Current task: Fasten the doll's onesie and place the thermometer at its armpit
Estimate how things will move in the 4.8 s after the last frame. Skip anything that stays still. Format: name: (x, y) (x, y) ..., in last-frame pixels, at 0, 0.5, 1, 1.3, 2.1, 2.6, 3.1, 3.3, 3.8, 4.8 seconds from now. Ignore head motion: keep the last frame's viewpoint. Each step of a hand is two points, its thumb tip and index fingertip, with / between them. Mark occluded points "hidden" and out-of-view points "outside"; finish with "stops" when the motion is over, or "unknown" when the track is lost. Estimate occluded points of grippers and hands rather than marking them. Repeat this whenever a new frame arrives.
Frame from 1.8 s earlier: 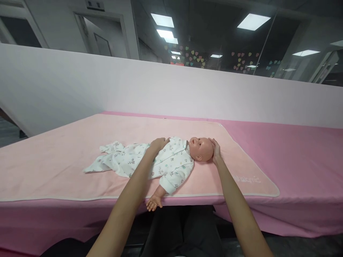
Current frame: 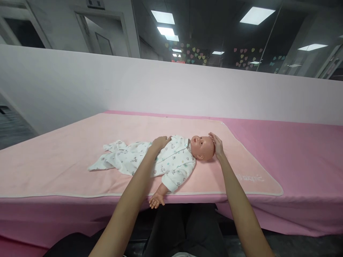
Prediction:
left hand: (172, 137)/(168, 142) (171, 137)/(168, 143) (171, 137)/(168, 143) (171, 137)/(168, 143) (171, 137)/(168, 143) (171, 137)/(168, 142) (170, 138)/(168, 139) (171, 135)/(170, 136) (186, 152)/(182, 149) (177, 130)/(178, 132)
right hand: (212, 135)/(209, 134) (212, 135)/(210, 134) (210, 136)/(207, 137) (212, 135)/(208, 135) (211, 135)/(207, 137) (213, 135)/(210, 134) (210, 136)/(206, 139) (210, 135)/(207, 138) (210, 135)/(207, 138) (186, 140)/(183, 140)

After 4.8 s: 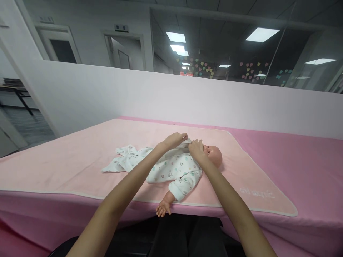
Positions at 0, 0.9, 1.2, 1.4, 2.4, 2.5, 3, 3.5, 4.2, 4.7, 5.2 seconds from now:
glass thermometer with blue end: hidden (199, 130) (196, 132) (195, 134) (221, 181) (220, 184) (217, 184) stops
left hand: (186, 138)/(186, 140) (190, 165)/(189, 166) (192, 168)/(188, 170) (192, 168)/(188, 170) (192, 168)/(189, 170) (192, 168)/(189, 170) (193, 151)/(194, 152) (189, 149)/(189, 148) (188, 153)/(189, 151) stops
right hand: (194, 148)/(191, 148) (216, 131)/(215, 129) (214, 134)/(213, 131) (215, 137)/(214, 134) (233, 186)/(233, 183) (231, 191)/(231, 189) (192, 159)/(192, 158) (190, 155)/(187, 152) (190, 154)/(187, 153) (190, 155)/(187, 153) (190, 156)/(190, 149)

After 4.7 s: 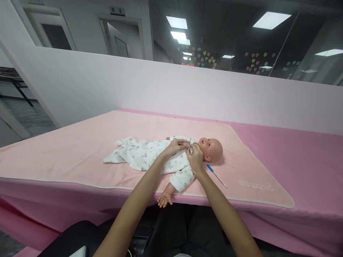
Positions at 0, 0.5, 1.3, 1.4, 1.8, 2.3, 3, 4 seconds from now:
left hand: (189, 147)/(191, 144) (190, 147)/(191, 142) (189, 147)/(190, 143) (189, 147)/(190, 143) (189, 147)/(190, 143) (189, 149)/(192, 144) (178, 152)/(183, 142) (178, 149)/(180, 148)
right hand: (190, 148)/(188, 146) (190, 149)/(190, 142) (190, 148)/(192, 142) (190, 148)/(192, 142) (193, 147)/(189, 145) (193, 147)/(189, 145) (189, 150)/(184, 148) (180, 147)/(178, 149)

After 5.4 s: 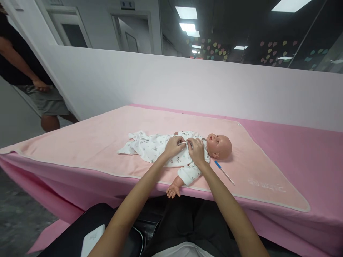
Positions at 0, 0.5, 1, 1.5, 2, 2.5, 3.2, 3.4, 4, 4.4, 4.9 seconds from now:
left hand: (184, 144)/(185, 145) (184, 144)/(186, 144) (184, 145)/(186, 146) (183, 143)/(184, 146) (185, 142)/(186, 144) (175, 148)/(176, 145) (167, 143)/(172, 142) (171, 147)/(173, 145) (173, 149)/(174, 147) stops
right hand: (188, 142)/(185, 142) (188, 142)/(186, 143) (189, 142)/(186, 143) (186, 145)/(186, 146) (187, 146)/(186, 147) (188, 146)/(184, 146) (176, 146)/(175, 147) stops

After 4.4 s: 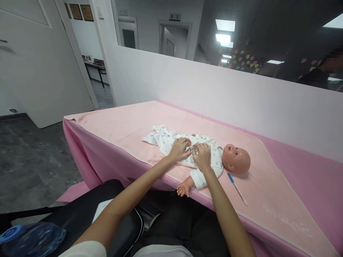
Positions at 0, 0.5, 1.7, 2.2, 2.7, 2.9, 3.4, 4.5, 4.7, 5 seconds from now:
glass thermometer with blue end: (237, 188) (237, 188) (237, 188) (237, 188) (237, 188) (237, 188) (237, 186) (314, 159) (229, 182) (241, 167)
left hand: (190, 150)/(191, 147) (190, 149)/(192, 147) (192, 148)/(190, 151) (185, 140)/(184, 142) (192, 148)/(191, 148) (190, 146)/(190, 146) (189, 145)/(190, 144) (186, 142)/(187, 142) stops
right hand: (194, 148)/(192, 148) (194, 147)/(192, 148) (196, 146)/(194, 146) (196, 146)/(194, 146) (197, 146)/(195, 147) (206, 157)/(204, 154) (242, 193)/(244, 195) (277, 153)/(268, 157) (236, 164)/(235, 178) (240, 162)/(230, 172)

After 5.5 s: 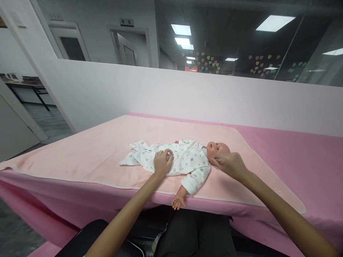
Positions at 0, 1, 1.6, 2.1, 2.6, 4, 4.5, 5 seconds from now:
glass thermometer with blue end: (220, 158) (230, 152) (223, 174) (224, 176) stops
left hand: (170, 154)/(172, 154) (171, 154)/(173, 154) (196, 163)/(197, 164) (200, 152)/(201, 151) (197, 151)/(199, 150) (189, 148)/(192, 147) (186, 153)/(188, 154) (188, 153)/(188, 154)
right hand: (214, 156)/(216, 162) (230, 147)/(229, 153) (223, 175)/(217, 173) (212, 162)/(205, 154) (199, 150)/(195, 145) (200, 150)/(196, 146) (201, 150)/(197, 145) (193, 155)/(190, 153)

